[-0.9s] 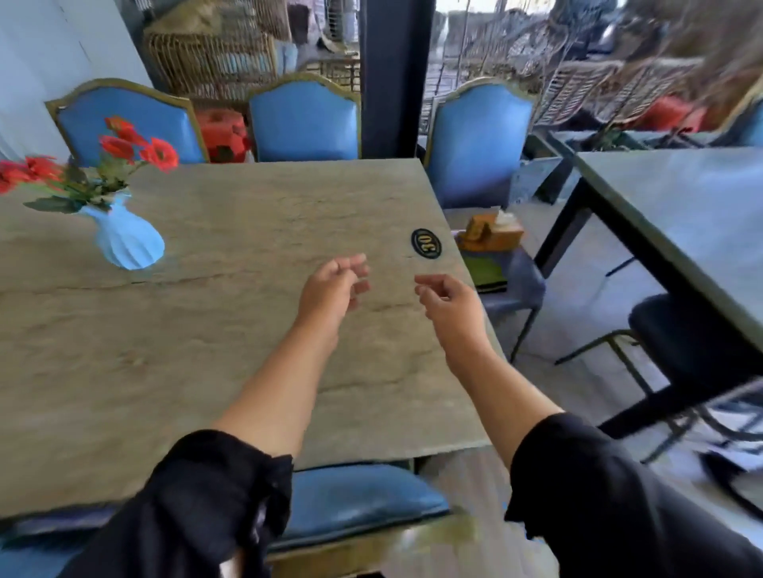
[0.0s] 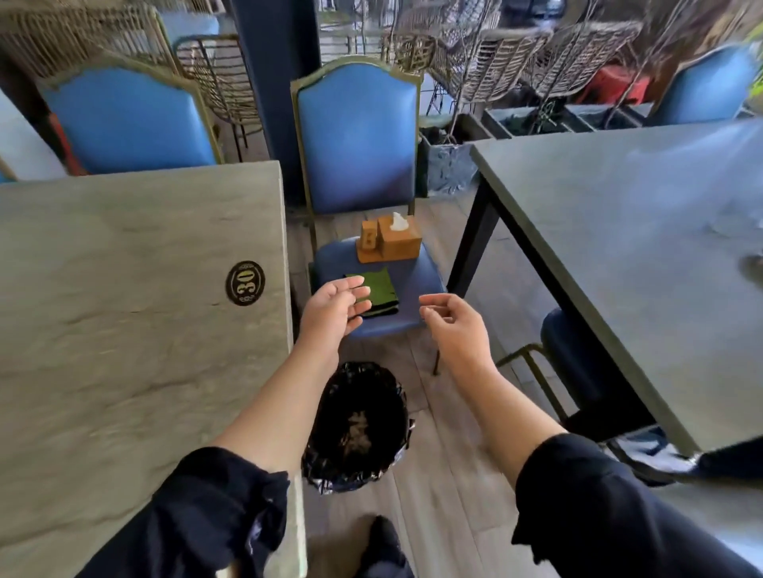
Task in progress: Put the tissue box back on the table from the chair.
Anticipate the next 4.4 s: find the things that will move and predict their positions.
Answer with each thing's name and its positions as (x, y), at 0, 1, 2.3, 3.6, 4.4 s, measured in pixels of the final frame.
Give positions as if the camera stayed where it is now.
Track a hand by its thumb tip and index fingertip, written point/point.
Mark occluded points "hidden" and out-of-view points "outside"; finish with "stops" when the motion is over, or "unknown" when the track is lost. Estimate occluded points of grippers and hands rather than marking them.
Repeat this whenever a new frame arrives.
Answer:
wooden tissue box with toothpick holder: (391, 240) (389, 241) (351, 222) (52, 292) (29, 294)
left hand: (350, 292)/(363, 280) (384, 227)/(380, 224) (335, 205)/(328, 204) outside outside
right hand: (426, 307)/(420, 300) (403, 232)/(411, 202) (360, 229)/(376, 180) (2, 321)/(39, 241) (39, 315)/(25, 261)

